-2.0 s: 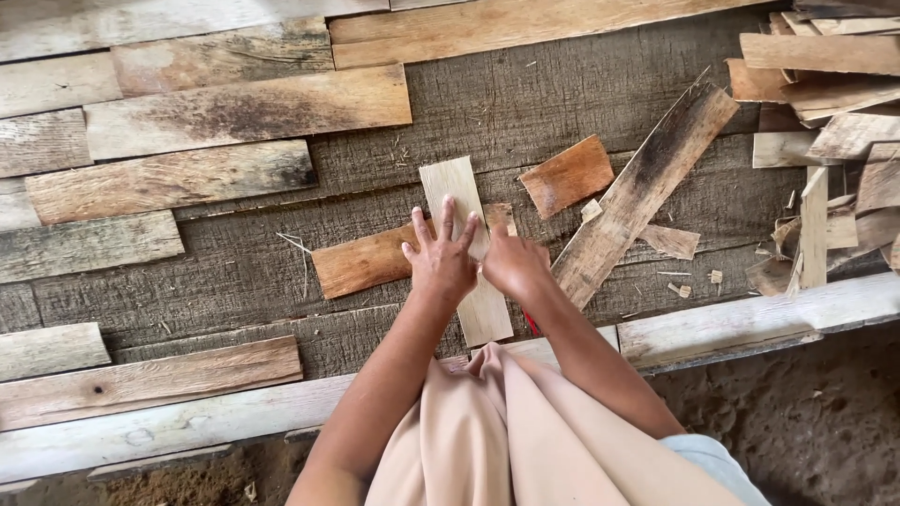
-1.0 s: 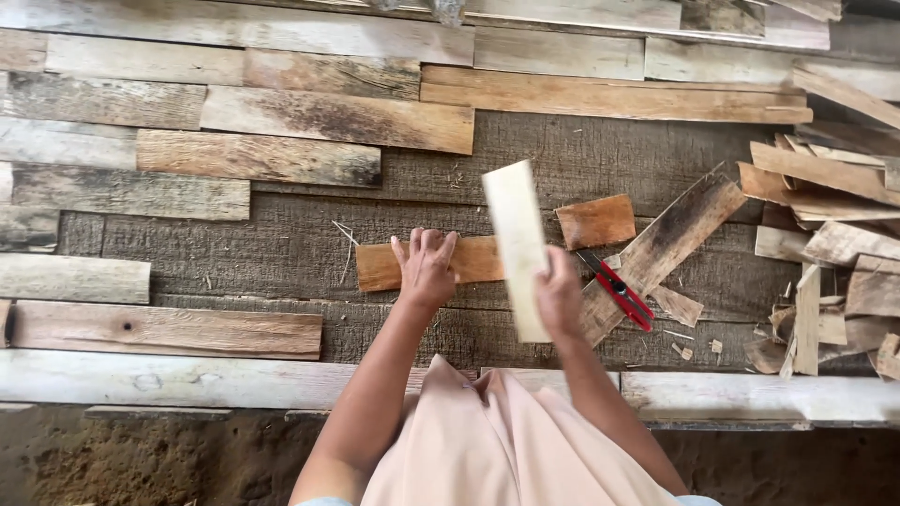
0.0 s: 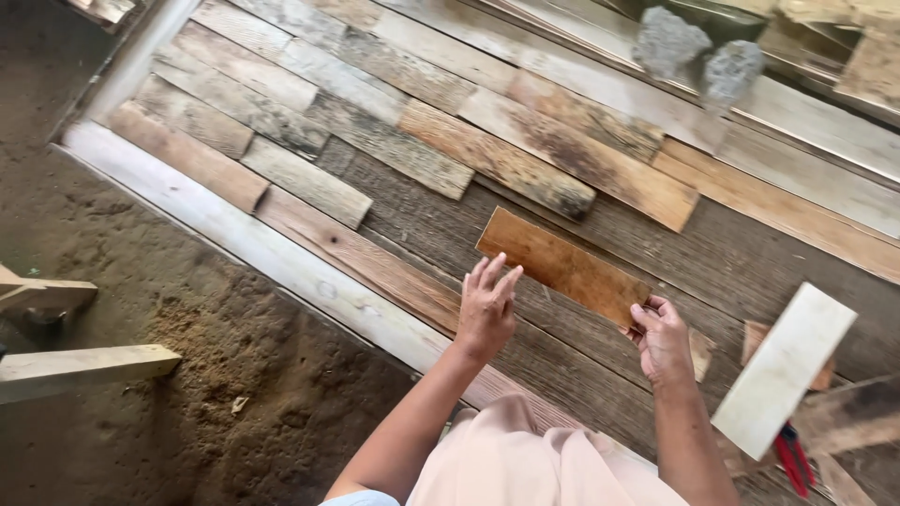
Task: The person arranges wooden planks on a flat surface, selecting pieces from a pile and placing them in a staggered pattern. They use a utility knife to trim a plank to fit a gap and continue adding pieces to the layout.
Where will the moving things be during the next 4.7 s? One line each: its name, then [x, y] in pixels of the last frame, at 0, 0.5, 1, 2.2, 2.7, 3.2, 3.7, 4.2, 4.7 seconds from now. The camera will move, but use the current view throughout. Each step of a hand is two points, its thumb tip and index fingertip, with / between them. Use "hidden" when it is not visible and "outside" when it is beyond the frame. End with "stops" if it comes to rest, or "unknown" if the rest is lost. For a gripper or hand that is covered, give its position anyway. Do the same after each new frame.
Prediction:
orange-brown wood plank: [562, 267] [513, 269] [565, 353] [727, 286] [795, 266] [775, 247] stops
pale white rectangular board: [783, 370] [783, 370] [783, 370] [786, 405] [852, 429] stops
long plank with black stain: [844, 416] [844, 416] [844, 416] outside [892, 483] stops
left hand: [509, 298]/[522, 271] [376, 250]/[386, 228] [449, 318]/[470, 297] [657, 274]/[649, 256] [723, 239]/[710, 219] [685, 236]/[707, 204] [697, 230]/[719, 203] stops
right hand: [633, 306]/[643, 298] [576, 297]/[586, 290] [640, 392]/[648, 383] [801, 363]/[832, 344] [879, 322]/[899, 306] [854, 285]/[869, 279] [834, 290]/[858, 286] [830, 289]/[861, 280] [830, 288]/[862, 277]

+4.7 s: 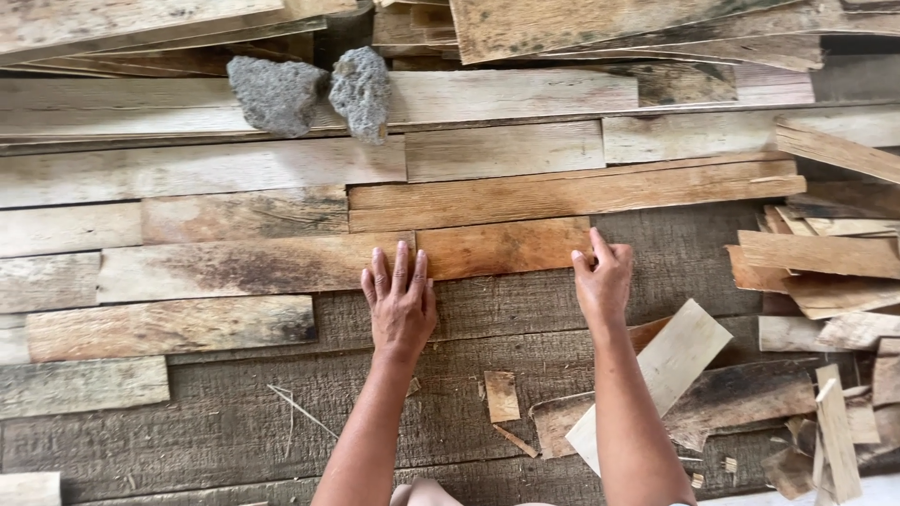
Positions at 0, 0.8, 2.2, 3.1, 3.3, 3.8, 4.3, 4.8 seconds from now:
small tan wood offcut: [501, 396] [501, 396] outside hidden hidden hidden hidden hidden
bunch of small wood scraps: [827, 439] [827, 439] [827, 439] [825, 441] [833, 444] [838, 453] [856, 462] [874, 458]
left hand: [428, 284]/[427, 252] [414, 355]/[418, 333] outside [809, 493]/[780, 453] [849, 470]/[800, 431] [869, 469]/[816, 450] [867, 474]/[812, 434] [753, 484]/[747, 478]
right hand: [575, 258]/[593, 233] [514, 366]/[514, 340] outside [870, 461]/outside [853, 455]/outside [876, 458]/[893, 423] outside outside/[896, 440]

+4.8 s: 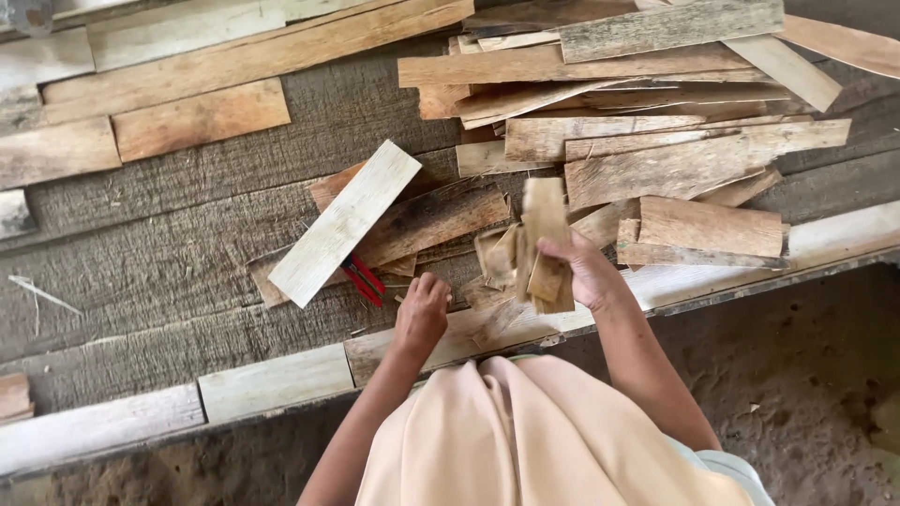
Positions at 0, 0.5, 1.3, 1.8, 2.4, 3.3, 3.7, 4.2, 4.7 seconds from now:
bunch of small wood scraps: [534, 250] [527, 239] [535, 248] [465, 265] [405, 266] [312, 273] [307, 270] [310, 268] [395, 276]
left hand: [450, 296]/[444, 292] [491, 333]/[492, 325] [490, 334]/[494, 323] [399, 259]/[444, 274] [416, 288]/[411, 279] [309, 296]/[302, 294] [304, 293]/[298, 289] [306, 297]/[299, 291] [388, 295]/[376, 284]
right hand: [534, 244]/[537, 226] [536, 233]/[538, 214] [543, 245]/[543, 222] [469, 267]/[478, 234] [414, 293]/[390, 270] [410, 277]/[411, 245] [419, 316]/[408, 305] [417, 306]/[415, 304] [432, 249]/[412, 254]

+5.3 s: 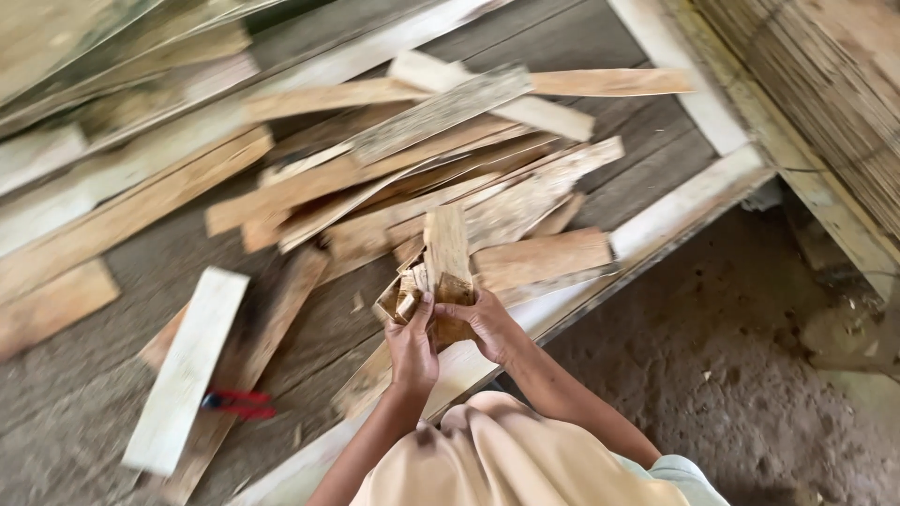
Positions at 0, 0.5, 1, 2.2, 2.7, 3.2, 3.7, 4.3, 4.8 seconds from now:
bunch of small wood scraps: [433, 278] [670, 168] [678, 160] stops
tan plank with dark marks: hidden hidden hidden hidden [416, 206] [412, 154] [362, 305] [420, 301] [412, 312]
wide grainy brown plank: [517, 207] [517, 207] [517, 207] [517, 207] [517, 207] [517, 207] [471, 232] [457, 280] [458, 286]
speckled golden-brown plank: hidden hidden hidden hidden hidden hidden [489, 160] [489, 160] [472, 118]
weathered grey plank: [440, 114] [440, 114] [440, 114] [415, 54] stops
long narrow tan strip: [352, 169] [352, 169] [352, 169] [398, 86] [417, 89] stops
pale cream strip: [506, 104] [506, 104] [500, 103] [499, 58] stops
left hand: [438, 286]/[426, 278] [702, 193]/[642, 177] [498, 211]/[500, 203] [331, 190]/[347, 196] [359, 241]/[337, 216] [369, 230]/[325, 231] [338, 285]/[331, 295] [394, 300]/[400, 292] [386, 311]/[396, 308]
right hand: [427, 306]/[433, 290] [650, 178]/[655, 178] [564, 139]/[565, 122] [500, 115]/[492, 109] [484, 181]/[475, 168] [496, 122]/[492, 108] [505, 236]/[482, 207] [454, 226]/[440, 226] [521, 135]/[521, 123]

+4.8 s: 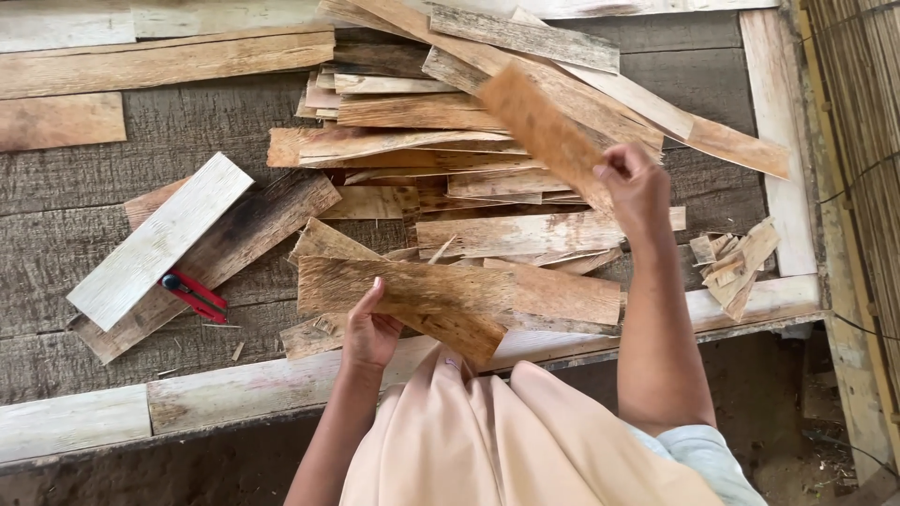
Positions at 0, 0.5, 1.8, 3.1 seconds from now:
tan plank with dark marks: [401, 295] [412, 294] [315, 309] [119, 310]
wide grainy brown plank: [457, 291] [473, 299] [315, 314] [130, 333]
speckled golden-brown plank: [551, 136] [395, 272] [307, 305] [126, 328]
light tan grained plank: [513, 181] [513, 181] [460, 178] [98, 284]
narrow whitish speckled plank: [548, 232] [555, 234] [660, 217] [660, 217]
left hand: [377, 284]/[388, 283] [388, 267]/[392, 263] [293, 311]/[292, 288] [71, 301]/[102, 291]
right hand: [592, 176]/[599, 164] [509, 265]/[502, 254] [461, 185]/[468, 172] [383, 183]/[377, 172]

